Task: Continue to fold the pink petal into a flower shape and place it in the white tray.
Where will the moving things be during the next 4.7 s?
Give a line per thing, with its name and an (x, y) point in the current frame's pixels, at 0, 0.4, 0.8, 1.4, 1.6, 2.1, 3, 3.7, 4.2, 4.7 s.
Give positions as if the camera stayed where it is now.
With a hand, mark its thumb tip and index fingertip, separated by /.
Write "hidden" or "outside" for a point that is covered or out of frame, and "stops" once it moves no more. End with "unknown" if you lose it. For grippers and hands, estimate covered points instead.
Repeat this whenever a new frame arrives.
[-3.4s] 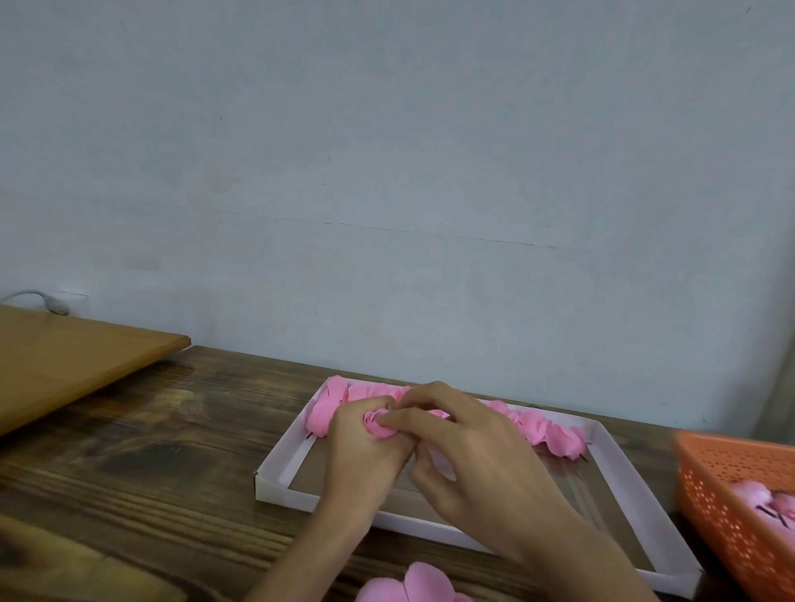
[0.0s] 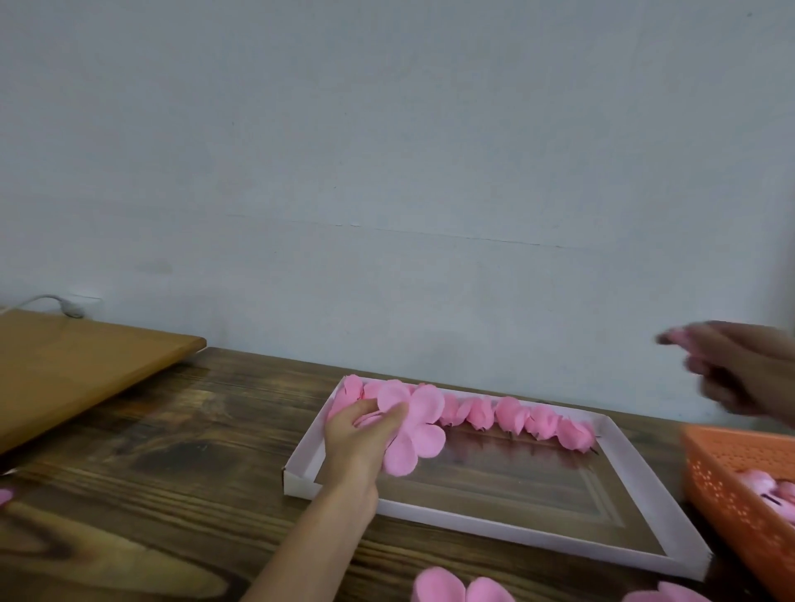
pink five-petal piece: hidden (420, 435) (420, 427) (422, 427) (426, 425) (433, 423) (436, 433) (442, 435) (451, 419) (438, 434)
pink bud with stem: hidden (444, 367) (444, 376) (443, 393) (445, 393) (457, 393) (449, 402) (456, 405) (473, 392) (455, 403)

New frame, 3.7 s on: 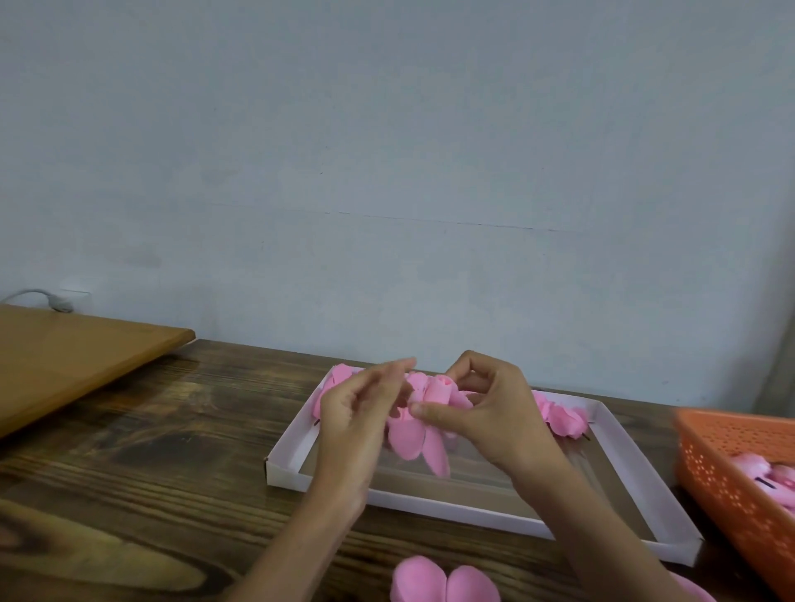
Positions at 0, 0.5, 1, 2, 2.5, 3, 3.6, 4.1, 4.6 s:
pink five-petal piece: (424, 422) (433, 405) (419, 420) (398, 447) (380, 446) (386, 421) (382, 402) (378, 406) (386, 411)
pink bud with stem: (439, 391) (454, 377) (436, 388) hidden hidden hidden hidden hidden hidden
left hand: (400, 370)/(411, 361) (416, 388)/(417, 397) (368, 360)/(415, 378) (384, 373)/(413, 409) (358, 365)/(380, 403) (350, 363)/(423, 384) (411, 383)/(433, 387) (379, 371)/(401, 368) (386, 376)/(407, 371)
right hand: (409, 412)/(444, 398) (431, 395)/(460, 383) (408, 410)/(441, 393) (393, 440)/(403, 426) (395, 505)/(378, 471) (375, 456)/(372, 448) (396, 420)/(410, 374) (401, 418)/(407, 405) (400, 417)/(415, 406)

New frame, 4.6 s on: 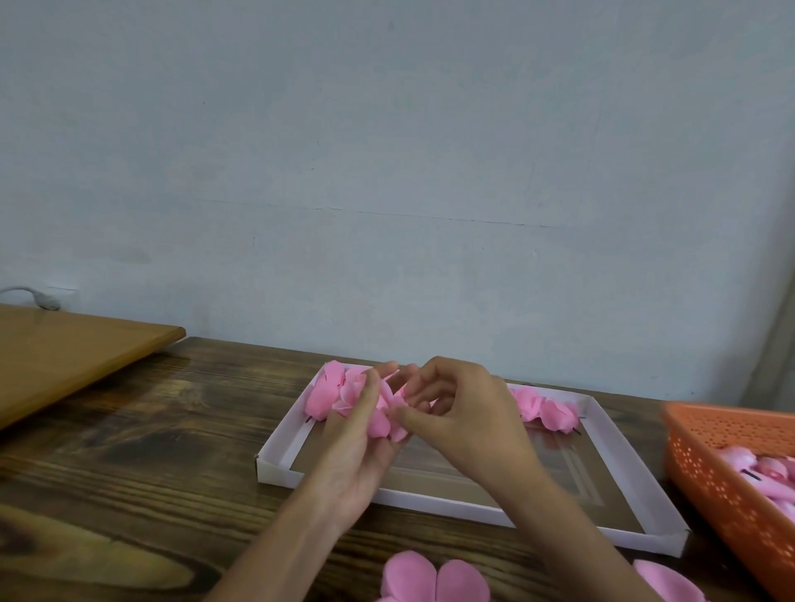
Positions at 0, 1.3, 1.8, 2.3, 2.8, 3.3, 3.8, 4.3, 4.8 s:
pink five-petal piece: (376, 407) (389, 419) (383, 402) (392, 410) (398, 414) (394, 432) (418, 453) (403, 462) (396, 428)
left hand: (376, 372)/(398, 367) (385, 367)/(413, 403) (421, 396)/(422, 394) (434, 437)/(426, 412) (436, 438)/(428, 431) (431, 456)/(433, 434) (424, 386)/(468, 410) (403, 376)/(449, 444) (401, 382)/(433, 397)
right hand: (390, 412)/(405, 401) (396, 414)/(408, 405) (404, 410)/(412, 384) (434, 382)/(396, 376) (433, 398)/(405, 389) (423, 442)/(390, 412) (408, 494)/(384, 428) (393, 473)/(399, 467) (405, 425)/(411, 423)

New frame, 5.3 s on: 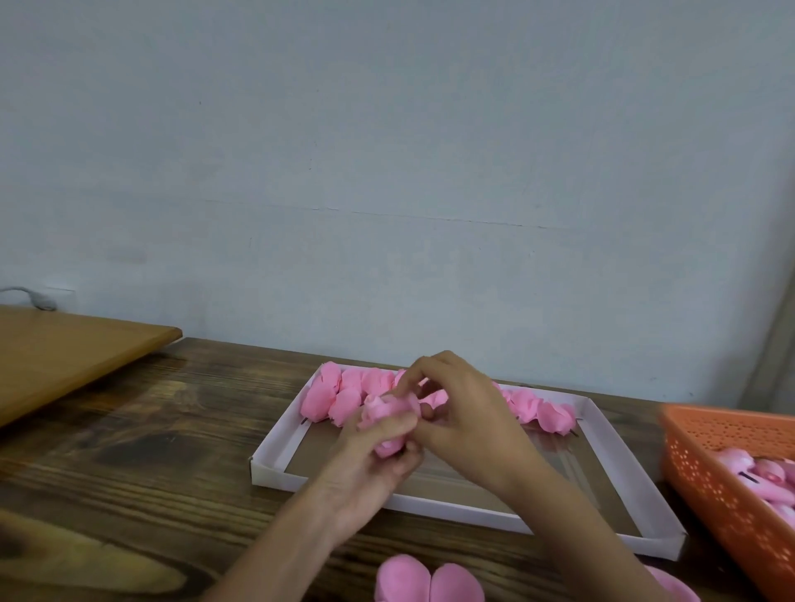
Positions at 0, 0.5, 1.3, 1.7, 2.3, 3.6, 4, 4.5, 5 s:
pink five-petal piece: (389, 422) (388, 419) (388, 427) (381, 433) (351, 428) (348, 415) stops
left hand: (430, 417)/(430, 400) (418, 421)/(435, 422) (427, 446)/(418, 465) (414, 437)/(418, 458) (368, 384)/(347, 414) (387, 385)/(393, 420) (388, 373)/(389, 410) (377, 368)/(385, 405) (389, 375)/(388, 420)
right hand: (404, 419)/(400, 404) (412, 416)/(418, 402) (389, 434)/(378, 417) (384, 433)/(374, 427) (344, 442)/(357, 409) (357, 410)/(345, 433) (361, 416)/(344, 425) (355, 423)/(349, 427) (364, 418)/(349, 441)

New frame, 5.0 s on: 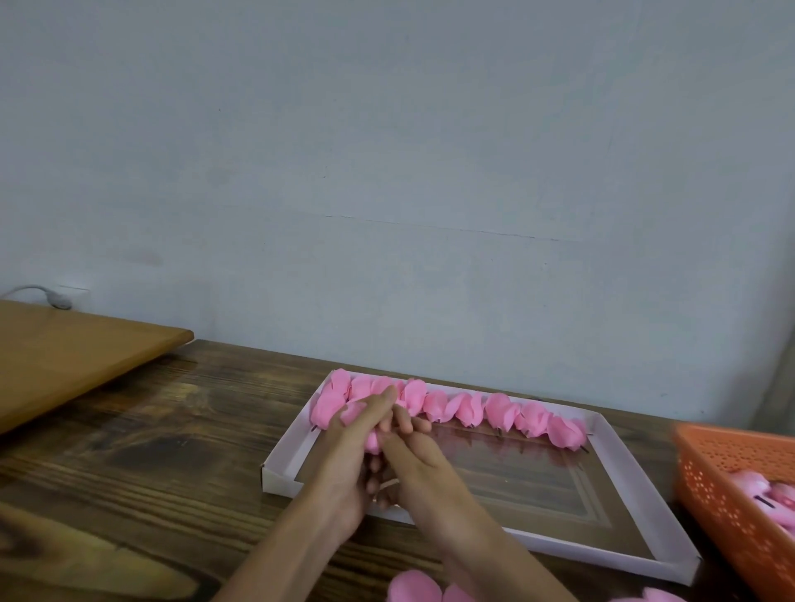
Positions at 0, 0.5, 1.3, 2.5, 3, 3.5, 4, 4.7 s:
pink five-petal piece: (363, 426) (366, 426) (362, 431) (363, 442) stops
pink five-petal piece: (427, 593) (427, 593) (427, 593) outside outside outside outside outside
left hand: (404, 388)/(401, 432) (407, 389)/(400, 439) (387, 380)/(400, 424) (381, 394)/(365, 438) stops
right hand: (377, 430)/(362, 452) (379, 434)/(369, 454) (397, 430)/(388, 442) (427, 582)/(405, 565) (433, 566)/(406, 551) (409, 580)/(381, 578) (408, 582)/(393, 575) (404, 560)/(392, 557)

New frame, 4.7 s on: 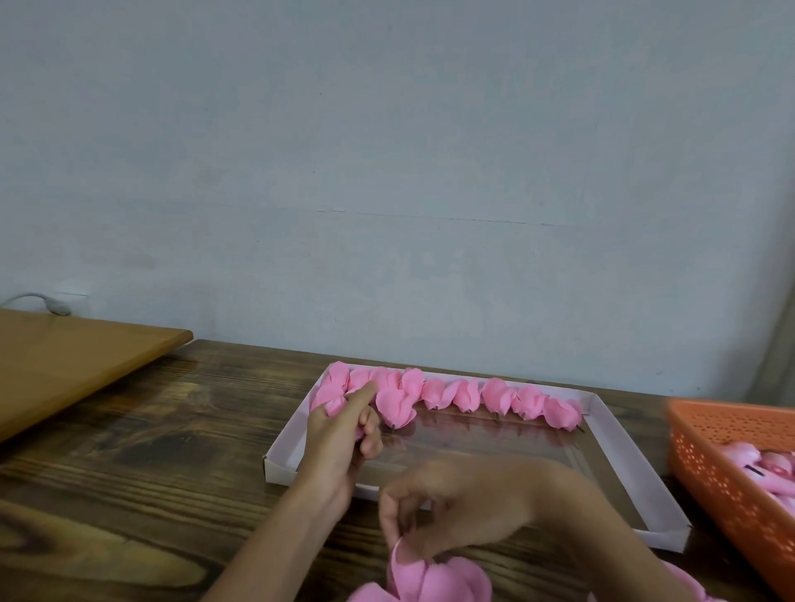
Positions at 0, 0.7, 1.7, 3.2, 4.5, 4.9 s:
pink five-petal piece: (420, 587) (423, 588) (423, 587) (423, 586) (419, 575) (423, 569)
right hand: (402, 539)/(391, 537) (420, 567)/(391, 549) (419, 554)/(381, 544) (415, 555)/(393, 545) (428, 539)/(418, 523) (425, 521)/(402, 509)

